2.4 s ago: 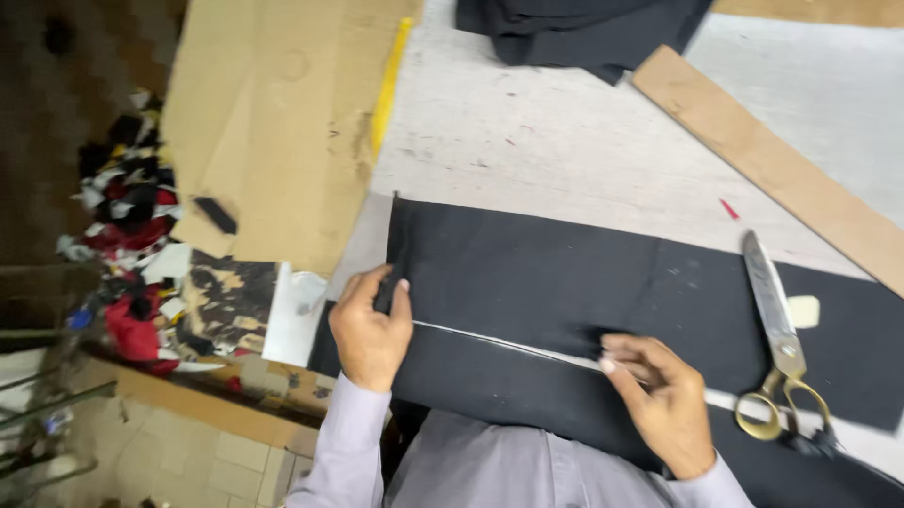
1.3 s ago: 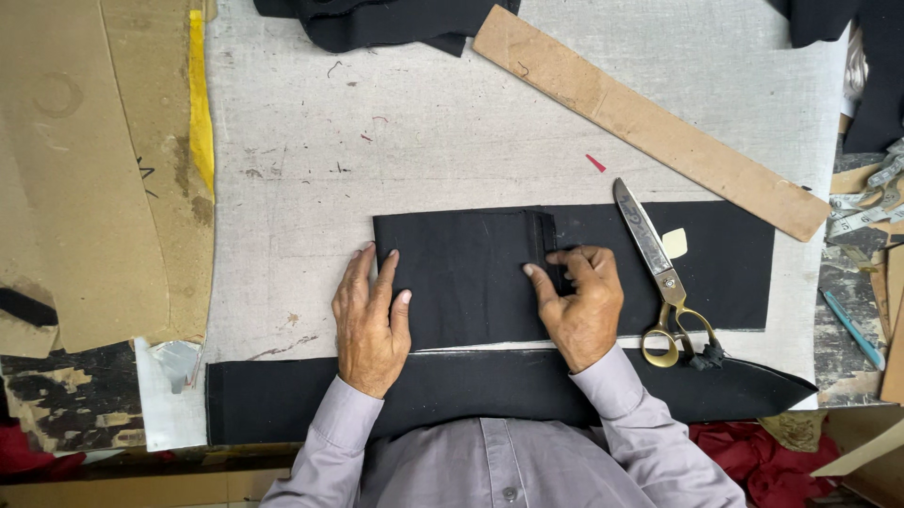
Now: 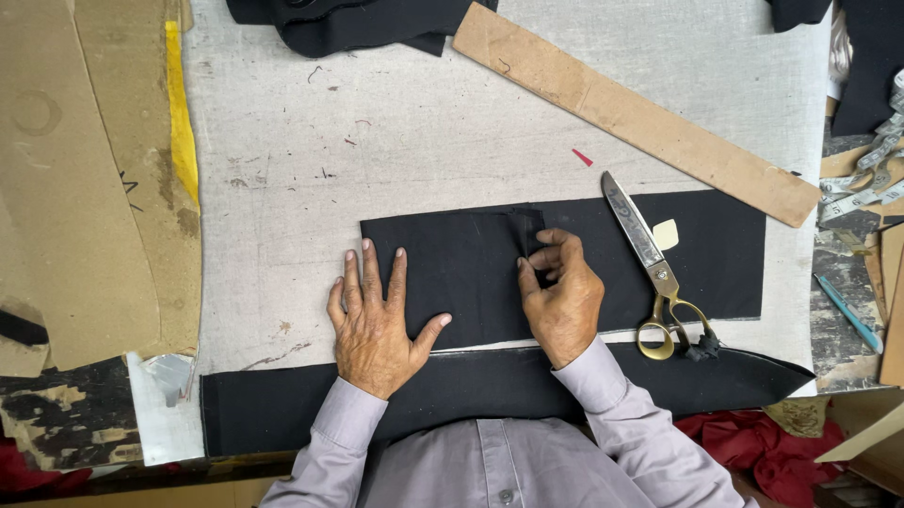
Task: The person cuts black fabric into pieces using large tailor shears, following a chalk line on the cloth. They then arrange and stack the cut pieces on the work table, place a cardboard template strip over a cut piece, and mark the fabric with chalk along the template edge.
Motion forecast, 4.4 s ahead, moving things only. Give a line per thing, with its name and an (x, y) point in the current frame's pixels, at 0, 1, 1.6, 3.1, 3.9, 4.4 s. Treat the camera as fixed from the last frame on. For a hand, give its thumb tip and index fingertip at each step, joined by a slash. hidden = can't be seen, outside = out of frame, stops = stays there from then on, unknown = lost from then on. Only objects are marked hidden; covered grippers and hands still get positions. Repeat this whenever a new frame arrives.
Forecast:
large brass-handled tailor shears: (661, 278) (661, 278) (661, 278) (585, 354) (497, 367) (496, 370)
shorter black fabric panel: (452, 278) (441, 262) (421, 256) (410, 231) (395, 236) (388, 237)
left hand: (448, 317)/(399, 252) (378, 279)/(362, 269) (488, 331)/(486, 287) (470, 288)/(484, 276) (458, 307)/(474, 296) (455, 309)/(471, 297)
right hand: (522, 263)/(540, 236) (510, 241)/(530, 210) (513, 257)/(539, 224) (572, 403)/(585, 408) (471, 411)/(501, 421) (469, 409)/(500, 432)

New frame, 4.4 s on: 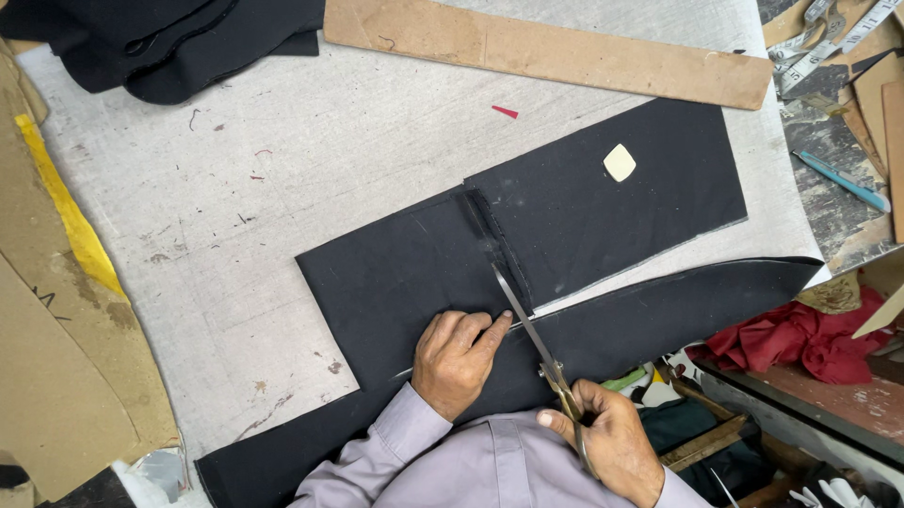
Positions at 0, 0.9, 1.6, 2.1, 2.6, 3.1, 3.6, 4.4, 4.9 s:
large brass-handled tailor shears: (552, 371) (542, 356) (546, 343) (549, 342) (546, 333) (578, 166) (494, 160) stops
shorter black fabric panel: (403, 279) (415, 301) (422, 314) (422, 325) (420, 320) (412, 272) (387, 244) (374, 249) (383, 249)
thin black fabric offcut: hidden (503, 228) (503, 228) (503, 228) (503, 228) (503, 228) (447, 183) (404, 197) (404, 197)
left hand: (495, 328)/(507, 313) (509, 351)/(519, 337) (523, 363)/(525, 353) (529, 376)/(533, 367) (528, 366)/(530, 361) (501, 323)/(503, 298) (476, 277)/(480, 263) (338, 276)/(310, 258) (333, 276)/(322, 274)
right hand: (538, 416)/(576, 429) (525, 417)/(564, 425) (526, 410)/(563, 415) (537, 414)/(567, 417) (540, 402)/(579, 415) (611, 251)/(631, 239) (487, 223)/(487, 184) (380, 297)/(390, 196) (419, 210)/(396, 151)

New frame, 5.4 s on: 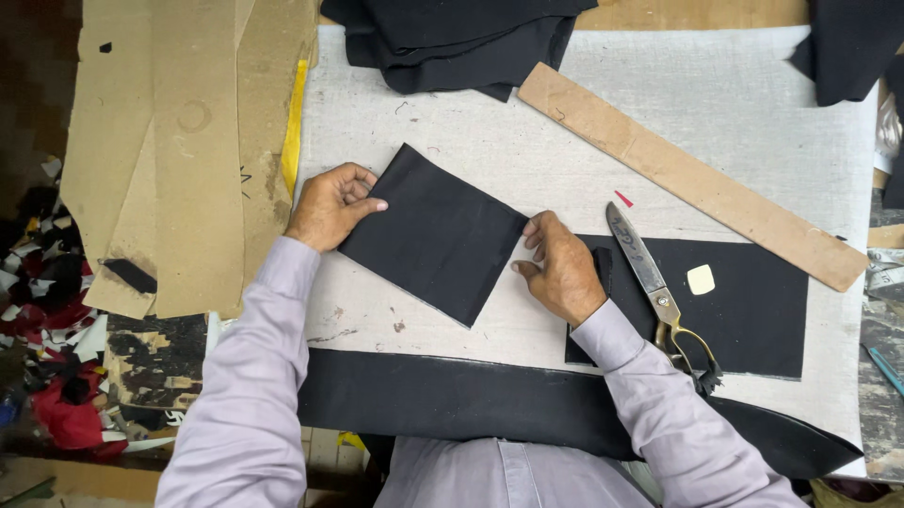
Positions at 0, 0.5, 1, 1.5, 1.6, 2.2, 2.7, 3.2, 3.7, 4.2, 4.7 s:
large brass-handled tailor shears: (664, 305) (664, 305) (661, 288) (845, 317) (841, 355) stops
shorter black fabric panel: (432, 234) (438, 234) (438, 234) (406, 223) (401, 223) (391, 228) stops
left hand: (394, 201)/(386, 182) (387, 251)/(374, 247) (508, 356)/(502, 331) (470, 264)/(453, 240) (475, 240)/(453, 216) (482, 251)/(460, 224) (477, 251)/(459, 215) (477, 252)/(466, 224) (484, 242)/(465, 213) (489, 243)/(463, 213) (480, 242)/(464, 214)
right hand: (514, 269)/(528, 236) (592, 308)/(616, 284) (636, 294)/(655, 265) (804, 324)/(826, 302) (706, 271)/(712, 253) (495, 227)/(484, 214) (479, 230)/(469, 218) (478, 236)/(473, 213) (480, 227)/(474, 216) (476, 215)/(471, 216) (469, 223)/(468, 219)

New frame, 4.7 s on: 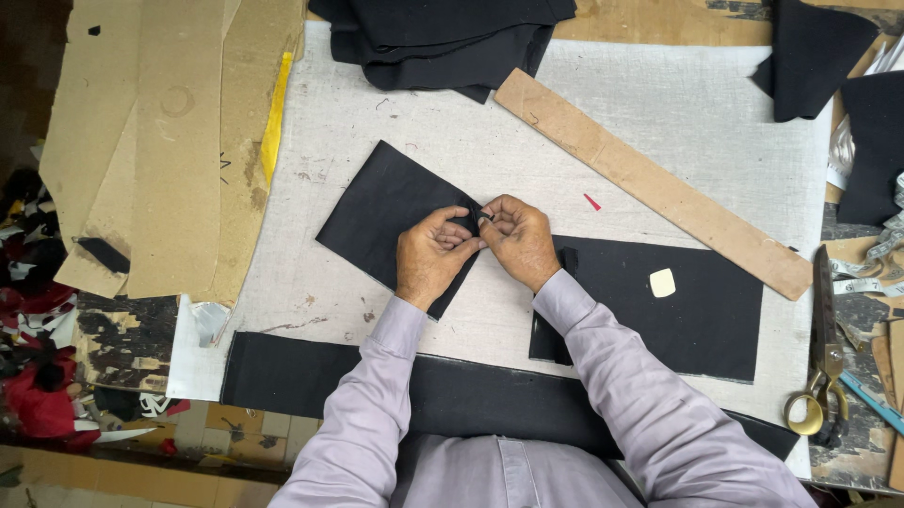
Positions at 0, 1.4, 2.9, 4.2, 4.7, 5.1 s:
shorter black fabric panel: (391, 219) (456, 180) stops
longer black fabric panel: (653, 309) (653, 309) (743, 328) (545, 291) (526, 305) (520, 303)
left hand: (483, 238)/(469, 211) (488, 292)/(483, 273) (499, 309)/(485, 268) (340, 294)/(329, 266) (334, 282)/(320, 258) (335, 284)/(320, 260)
right hand: (474, 219)/(473, 215) (639, 311)/(659, 279) (884, 383)/(874, 369) (785, 267)/(792, 262) (709, 262)/(714, 258) (722, 258)/(729, 254)

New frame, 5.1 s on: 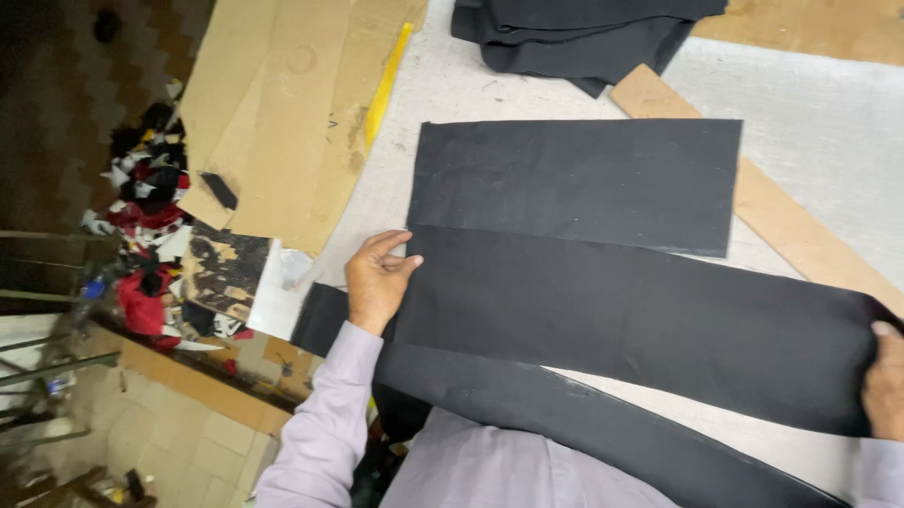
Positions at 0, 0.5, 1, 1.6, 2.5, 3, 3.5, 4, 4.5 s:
longer black fabric panel: (621, 325) (614, 321) (616, 320) (619, 312) (542, 300) (540, 303) (541, 300) (541, 301) (579, 305)
thin black fabric offcut: hidden hidden hidden hidden (711, 337) (705, 353) (879, 406) outside outside
left hand: (417, 259)/(408, 233) (417, 265)/(412, 237) (420, 266)/(414, 239) (438, 268)/(431, 243) (679, 328)/(668, 283) (673, 331)/(674, 312) (670, 328)/(671, 311) (668, 325)/(670, 307) (577, 294)/(575, 274)
right hand: (854, 318)/(865, 316) (899, 330)/outside outside (880, 332)/outside (690, 351)/(708, 340) (865, 399)/(881, 403) outside (698, 340)/(752, 302) (733, 332)/(768, 309)

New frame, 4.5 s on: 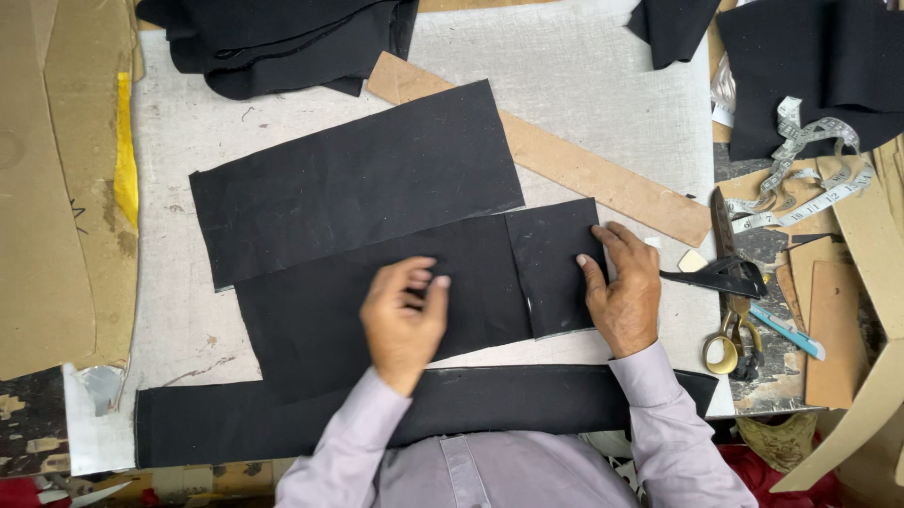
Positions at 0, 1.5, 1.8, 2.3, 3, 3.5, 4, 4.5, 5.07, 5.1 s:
left hand: (439, 283)/(429, 266) (272, 299)/(261, 305) (272, 298)/(257, 304) (265, 310)/(259, 309) (292, 310)/(277, 308) (296, 310)/(278, 307) (296, 311)/(279, 307) (295, 313)/(277, 311) (334, 319)/(307, 306) (349, 320)/(327, 306)
right hand: (580, 260)/(596, 230) (600, 231)/(613, 237) (598, 231)/(614, 230) (610, 242)/(623, 223) (551, 277)/(558, 272) (554, 270)/(558, 276) (545, 273)/(552, 276) (558, 267)/(594, 221) (678, 268)/(692, 244) (707, 272)/(718, 252)

